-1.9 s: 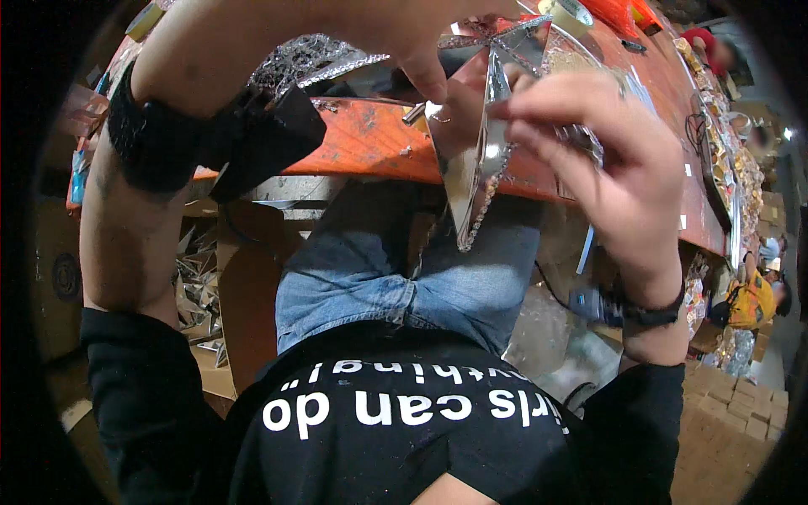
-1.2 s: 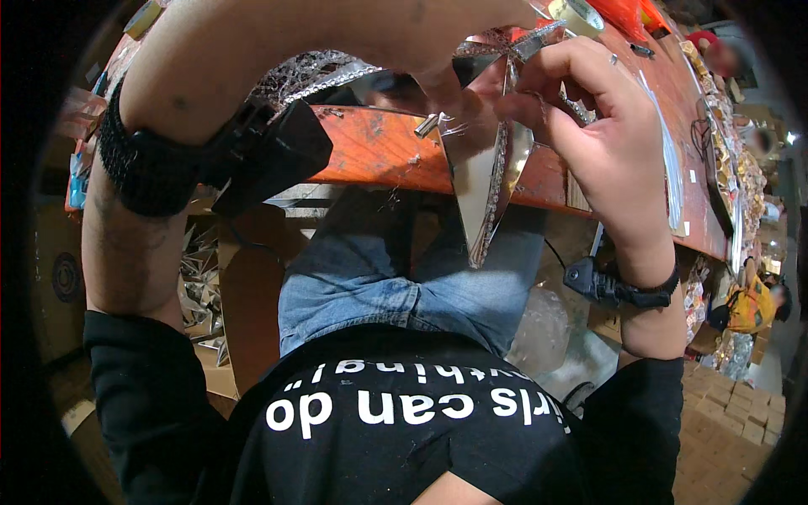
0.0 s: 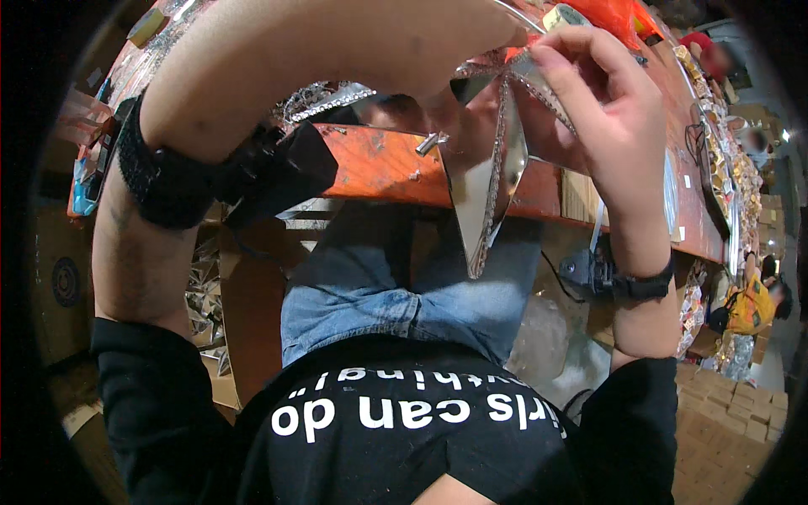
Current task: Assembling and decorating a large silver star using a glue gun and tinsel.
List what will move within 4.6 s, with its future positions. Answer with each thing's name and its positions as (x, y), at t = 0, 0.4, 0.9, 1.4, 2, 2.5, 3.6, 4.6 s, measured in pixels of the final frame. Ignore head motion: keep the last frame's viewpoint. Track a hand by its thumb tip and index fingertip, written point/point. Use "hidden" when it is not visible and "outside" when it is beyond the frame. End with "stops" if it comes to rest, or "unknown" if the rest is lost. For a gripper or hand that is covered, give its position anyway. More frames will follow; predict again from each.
large silver star: (492, 120) (489, 119) (499, 118) (505, 123) (499, 120) (521, 125) (512, 109) (493, 102)
silver tinsel strip: (495, 174) (491, 176) (498, 177) (503, 176) (517, 171) (549, 171) (533, 161) (514, 160)
left hand: (421, 78)/(463, 42) (425, 86)/(490, 45) (476, 135)/(503, 58) (495, 155)/(530, 43) (487, 146)/(504, 24) (527, 150)/(491, 31) (479, 120)/(501, 44) (353, 94)/(377, 104)
right hand: (544, 74)/(537, 58) (542, 98)/(530, 75) (489, 278)/(515, 266) (463, 273)/(483, 273) (494, 263)/(511, 266) (537, 255)/(549, 252) (523, 261)/(541, 258) (620, 271)/(621, 265)

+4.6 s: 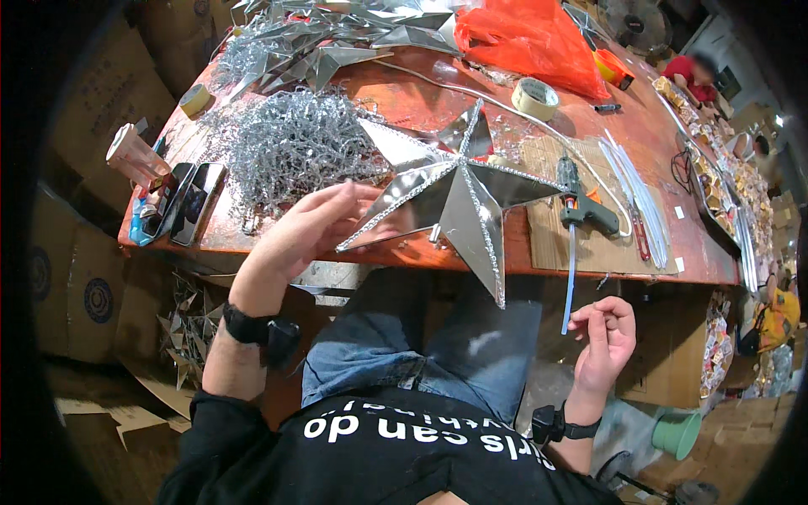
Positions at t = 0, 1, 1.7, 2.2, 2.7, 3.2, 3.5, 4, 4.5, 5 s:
large silver star: (460, 183) (211, 346) hidden hidden hidden hidden hidden hidden hidden hidden
left hand: (353, 188)/(374, 195) (218, 395)/(225, 365) (227, 353)/(223, 343) (296, 298)/(306, 288) (341, 296)/(343, 293) (401, 322)/(397, 305) (405, 328)/(404, 311) (412, 355)/(412, 345) (404, 354)/(413, 310) (417, 367)/(425, 358)
right hand: (597, 309)/(598, 304) (636, 273)/(605, 286) (537, 278)/(523, 290) (539, 313)/(543, 323) (544, 295)/(540, 287) (436, 362)/(389, 322) (445, 363)/(401, 325) (458, 359)/(422, 343) (442, 339)/(441, 335) (445, 355)/(447, 341)

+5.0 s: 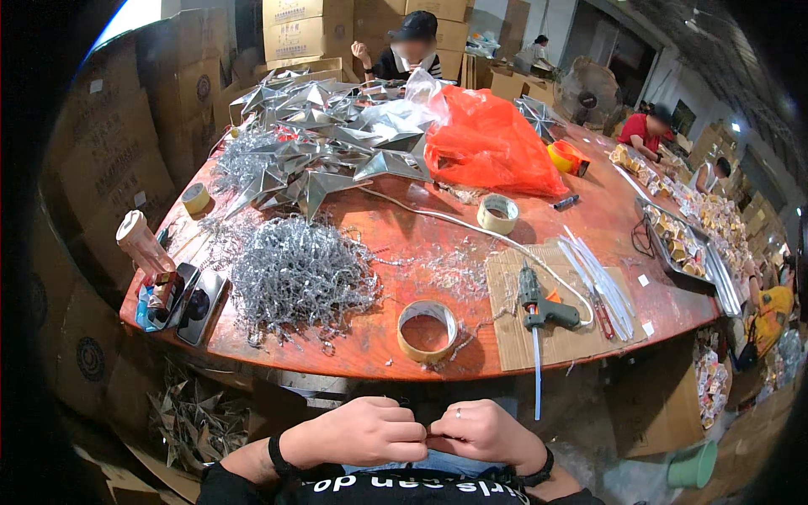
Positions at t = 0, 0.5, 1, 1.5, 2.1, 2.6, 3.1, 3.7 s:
left hand: (409, 457)/(416, 449) (425, 437)/(413, 423) (413, 456)/(412, 447) (289, 397)/(301, 388) (316, 409)/(325, 402) (302, 391)/(308, 382) (268, 389)/(271, 373) (262, 391)/(268, 386)
right hand: (432, 446)/(433, 434) (424, 426)/(431, 422) (441, 439)/(441, 448) (493, 398)/(482, 402) (454, 443)/(473, 438) (484, 497)/(496, 477) (435, 419)/(412, 413) outside

